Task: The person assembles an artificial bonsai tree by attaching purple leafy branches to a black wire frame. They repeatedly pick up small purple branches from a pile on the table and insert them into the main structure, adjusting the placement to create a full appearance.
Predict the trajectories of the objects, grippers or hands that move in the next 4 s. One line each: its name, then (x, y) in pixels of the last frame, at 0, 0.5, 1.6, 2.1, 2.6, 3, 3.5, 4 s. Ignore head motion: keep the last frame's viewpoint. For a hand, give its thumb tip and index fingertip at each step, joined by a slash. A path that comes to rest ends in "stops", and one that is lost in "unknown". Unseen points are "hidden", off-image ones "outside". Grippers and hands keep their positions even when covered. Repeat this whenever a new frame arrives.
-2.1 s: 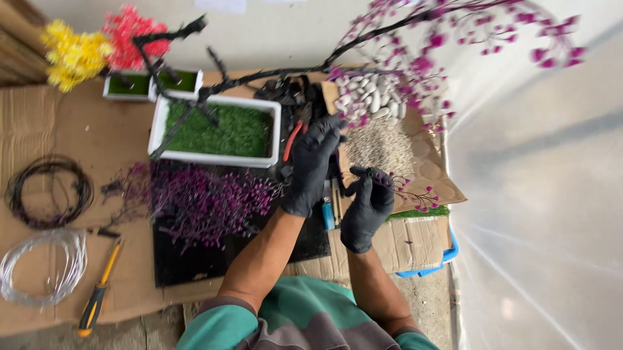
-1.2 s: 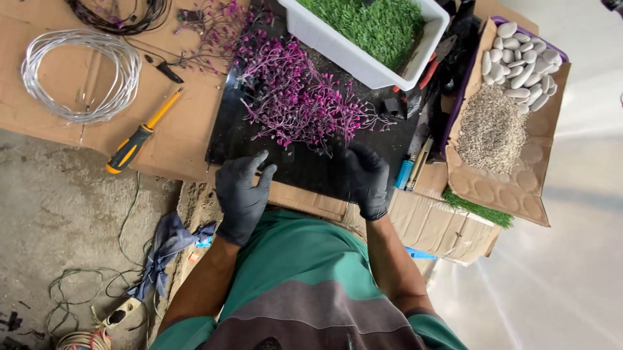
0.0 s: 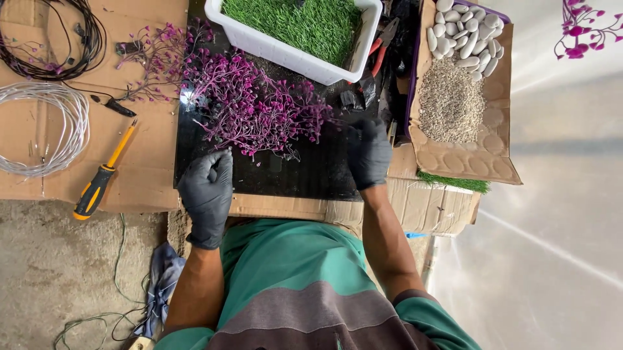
purple leafy sprig: (326, 117) (336, 118) (397, 122) (400, 183) (391, 142) (284, 162) (223, 184) (221, 187)
left hand: (228, 155)/(224, 155) (291, 164)/(282, 148) (356, 153)/(352, 144) (389, 134)/(392, 133) (375, 133)/(379, 132) (275, 122)/(280, 121) (225, 147)/(223, 144) (216, 147)/(224, 145)
right hand: (349, 128)/(352, 125) (335, 139)/(340, 136) (363, 138)/(373, 130) (380, 152)/(406, 139) (389, 148)/(400, 140) (352, 133)/(362, 125) (358, 123)/(362, 122) (346, 144)/(351, 141)

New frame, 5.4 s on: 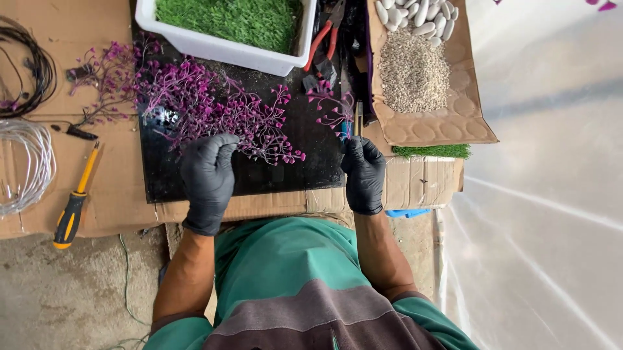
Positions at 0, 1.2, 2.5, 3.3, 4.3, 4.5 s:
purple leafy sprig: (332, 108) (394, 98) (471, 84) outside outside outside
left hand: (237, 139)/(236, 139) (368, 126)/(368, 115) (427, 60)/(433, 46) outside outside outside
right hand: (352, 136)/(346, 144) (359, 120)/(349, 124) (428, 62)/(427, 64) outside outside outside

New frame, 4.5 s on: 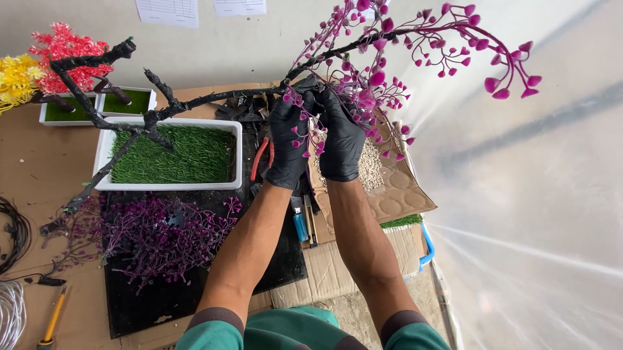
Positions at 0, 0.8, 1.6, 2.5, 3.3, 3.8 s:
right hand: (317, 88)/(322, 88) (315, 88)/(321, 92) (318, 84)/(322, 91) (321, 91)/(325, 98) (321, 103)/(330, 101) (326, 126)/(334, 115)

